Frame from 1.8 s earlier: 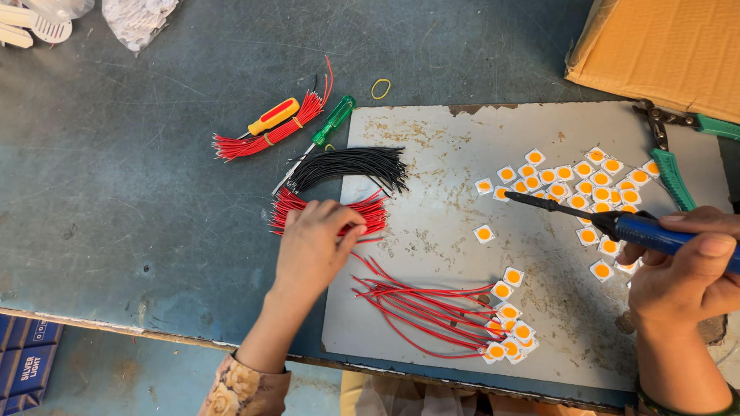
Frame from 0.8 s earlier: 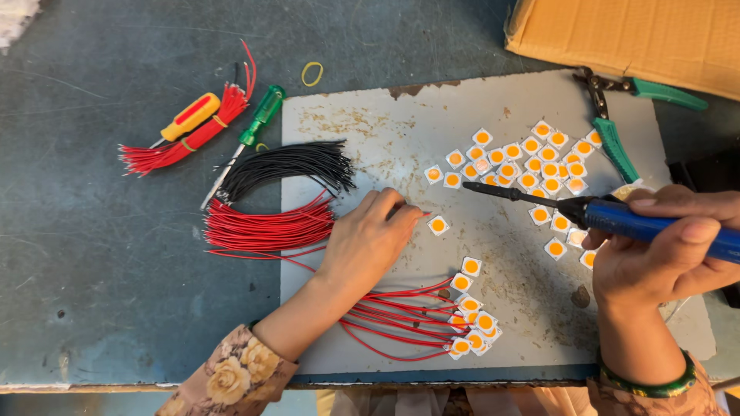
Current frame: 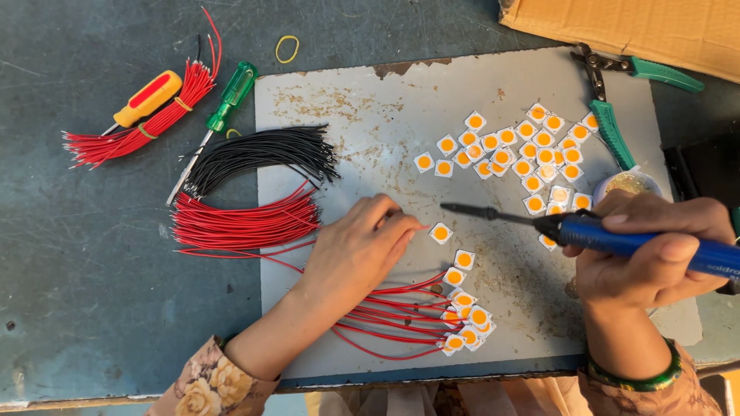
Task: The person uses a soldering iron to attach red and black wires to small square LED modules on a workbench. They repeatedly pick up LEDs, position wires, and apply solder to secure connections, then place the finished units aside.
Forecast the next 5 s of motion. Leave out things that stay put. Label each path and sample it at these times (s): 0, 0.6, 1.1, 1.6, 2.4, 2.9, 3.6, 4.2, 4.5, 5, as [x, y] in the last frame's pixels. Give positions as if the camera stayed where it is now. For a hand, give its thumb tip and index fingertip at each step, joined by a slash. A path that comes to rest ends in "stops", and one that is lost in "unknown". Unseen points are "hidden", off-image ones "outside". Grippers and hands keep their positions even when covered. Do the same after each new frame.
blue soldering iron: [590, 233] [551, 261] [549, 261] [545, 264] [555, 268] [606, 236] [610, 216] [682, 177] [663, 195] [658, 198]
square white and yellow LED module: [441, 233] [441, 233] [441, 233] [441, 233] [441, 233] [441, 233] [467, 275] stops
square white and yellow LED module: [444, 168] [444, 168] [444, 168] [444, 168] [444, 168] [444, 168] [444, 168] [425, 227] [417, 253] [419, 254]
square white and yellow LED module: [423, 162] [423, 162] [423, 162] [423, 162] [423, 162] [423, 162] [423, 162] [423, 162] [423, 162] [403, 227]
single red wire: [421, 226] [385, 233] [385, 233] [376, 232] [363, 233] [364, 233] [384, 271] stops
left hand: [411, 241]/[413, 231] [410, 247]/[414, 233] [407, 247]/[414, 233] [410, 246]/[415, 233] [407, 245]/[411, 233] [407, 244]/[410, 234] [412, 251]/[412, 238] [419, 203]/[433, 186] [387, 251]/[411, 237] [392, 231]/[409, 214]
right hand: [674, 252]/[638, 223] [603, 281]/[577, 248] [602, 279]/[575, 248] [591, 284]/[571, 251] [606, 295]/[587, 253] [700, 281]/[660, 237] [689, 243]/[670, 202] outside/[707, 187] outside/[691, 197] outside/[678, 201]

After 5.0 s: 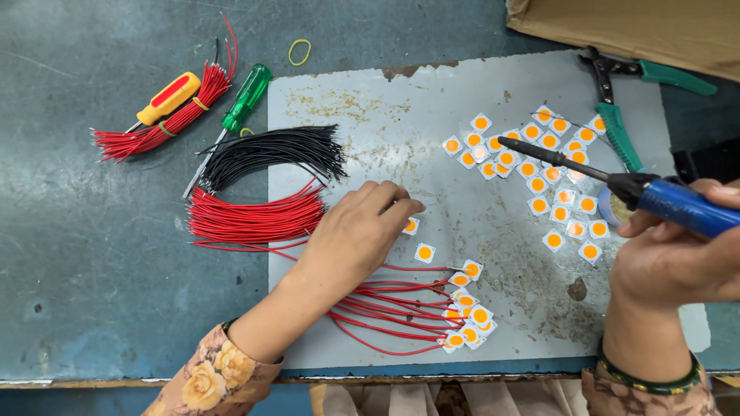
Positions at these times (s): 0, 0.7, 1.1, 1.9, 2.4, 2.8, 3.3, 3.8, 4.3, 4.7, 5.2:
blue soldering iron: [668, 202] [666, 202] [666, 201] [666, 199] [650, 190] [640, 183] [635, 182] [597, 221] [626, 176] [622, 191] [600, 226]
single red wire: hidden hidden hidden hidden hidden hidden hidden hidden [296, 239] [292, 221] [363, 241]
left hand: [399, 230]/[416, 213] [417, 261]/[409, 240] [418, 240]/[406, 223] [416, 234]/[411, 215] [332, 188]/[320, 181] [309, 244]/[297, 232] [332, 249]/[330, 231] [353, 304]/[371, 273] [298, 250]/[289, 238] [315, 223]/[307, 213] [404, 247]/[401, 238]
right hand: outside/[690, 207] outside/[684, 209] [732, 225]/[667, 225] [723, 225]/[665, 245] [707, 220]/[655, 234] [694, 198]/[649, 205] [704, 189]/[657, 185] [652, 243]/[611, 211] [656, 181]/[624, 182] [701, 211]/[651, 193] [681, 245]/[644, 215]

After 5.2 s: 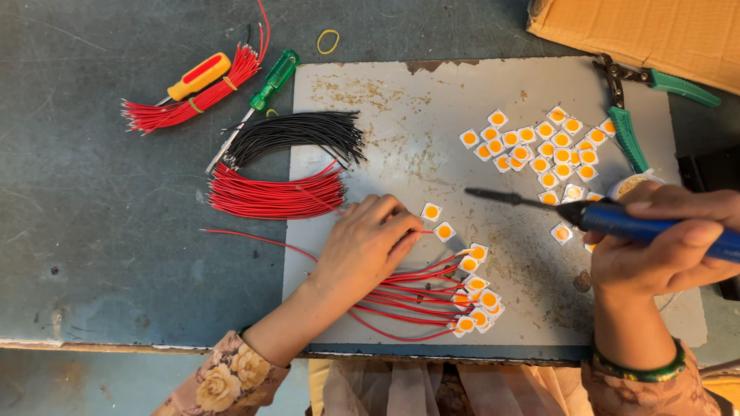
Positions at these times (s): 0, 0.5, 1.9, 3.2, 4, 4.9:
blue soldering iron: [610, 220] [548, 256] [536, 263] hidden [603, 219] [538, 232]
single red wire: [272, 242] [272, 242] [272, 242] [272, 242] [368, 214] [355, 220]
left hand: [416, 236]/[413, 227] [419, 240]/[419, 232] [419, 239]/[420, 232] [321, 252]/[322, 237] [416, 212]/[408, 207] [409, 231]/[406, 221]
right hand: [689, 236]/[652, 212] [586, 271]/[570, 244] [563, 265]/[560, 251] unknown

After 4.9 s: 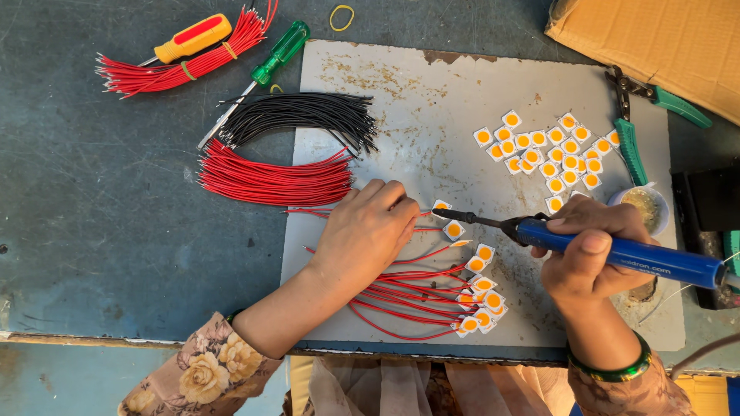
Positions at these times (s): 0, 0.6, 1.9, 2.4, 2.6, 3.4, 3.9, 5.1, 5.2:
blue soldering iron: [550, 236] [532, 241] [533, 240] [537, 241] [533, 242] [681, 261] [677, 286] [702, 304] [705, 301]
square white and yellow LED module: [453, 230] [453, 230] [453, 230] [453, 230] [453, 230] [453, 230] [459, 247] hidden hidden
square white and yellow LED module: [442, 208] [442, 208] [442, 208] [442, 208] [442, 208] [441, 210] [449, 239] hidden hidden
single red wire: [376, 225] [376, 225] [376, 225] [376, 225] [376, 225] [376, 225] [407, 264] hidden hidden
single red wire: [358, 211] [357, 213] [357, 215] [357, 217] [357, 217] [358, 221] [387, 261] hidden hidden
bunch of LED modules with red wires: [422, 297] [422, 297] [422, 297] [422, 297] [422, 297] [422, 297] [420, 293] [356, 237] [353, 243]
left hand: [412, 226]/[409, 216] [407, 225]/[410, 217] [414, 224]/[413, 215] [412, 226]/[413, 217] [412, 227]/[412, 218] [411, 228]/[412, 214] [410, 345]/[403, 254] [337, 263]/[331, 243] [338, 270]/[339, 252]
right hand: [591, 244]/[574, 224] [554, 241]/[546, 230] [560, 242]/[548, 230] [566, 246]/[556, 229] [555, 246]/[548, 234] outside/[694, 271] outside/[699, 297] outside/[725, 314] outside/[724, 310]

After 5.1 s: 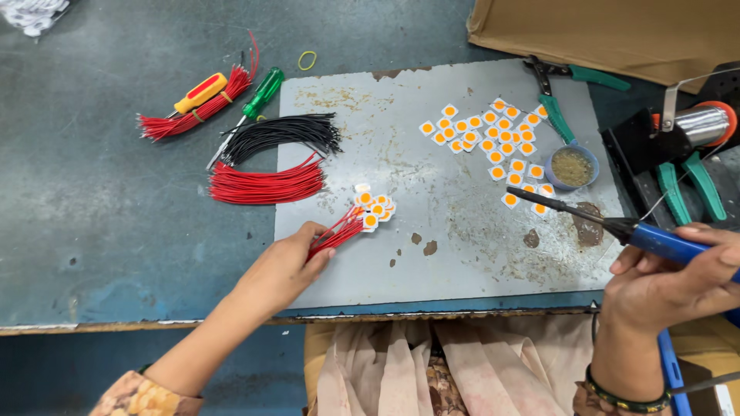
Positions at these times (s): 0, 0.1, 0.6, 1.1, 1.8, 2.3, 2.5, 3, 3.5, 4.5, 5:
blue soldering iron: [656, 240] [658, 237] [734, 253] outside [734, 255] [647, 198] [641, 201] [650, 210] [644, 205] [637, 207] [637, 207]
bunch of LED modules with red wires: [345, 230] [341, 234] [440, 237] [471, 218] [483, 224] [462, 228] [467, 228] [457, 210] [460, 198] stops
left hand: [331, 255]/[326, 240] [332, 260]/[334, 247] [460, 257]/[465, 244] [526, 249]/[561, 260] [456, 249]/[472, 233] [413, 219]/[421, 199] [431, 223]/[434, 212] [395, 220]/[410, 210] [410, 202]/[426, 181] [395, 210]/[396, 203] [384, 238]/[392, 221]
right hand: [726, 264]/[683, 248] [727, 259]/[682, 245] outside outside outside [716, 215]/[670, 205] [711, 213]/[668, 207] [714, 228]/[676, 213] [712, 219]/[669, 215] [701, 225]/[664, 215] [699, 223]/[660, 213]

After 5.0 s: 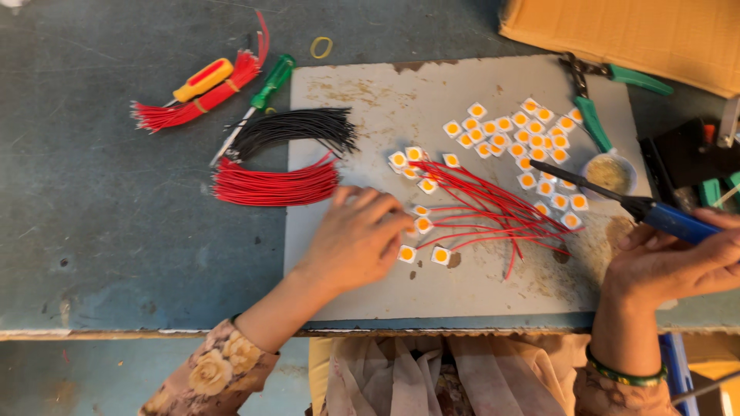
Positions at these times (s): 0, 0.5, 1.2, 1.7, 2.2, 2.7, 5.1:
blue soldering iron: [668, 221] [649, 197] [659, 221] [659, 216] [654, 205] [654, 211] hidden
bunch of LED modules with red wires: [476, 208] [482, 194] [477, 207] [480, 199] stops
left hand: [399, 246]/[409, 228] [409, 204]/[425, 189] [422, 262]/[444, 241] [378, 230]/[394, 211] [314, 136]/[311, 112] [324, 122]/[321, 115] [122, 24]/outside
right hand: [738, 244]/[692, 228] [721, 214]/[673, 208] [727, 243]/[684, 231] [727, 232]/[672, 222] [719, 220]/[654, 230] [711, 216]/[673, 208] unknown

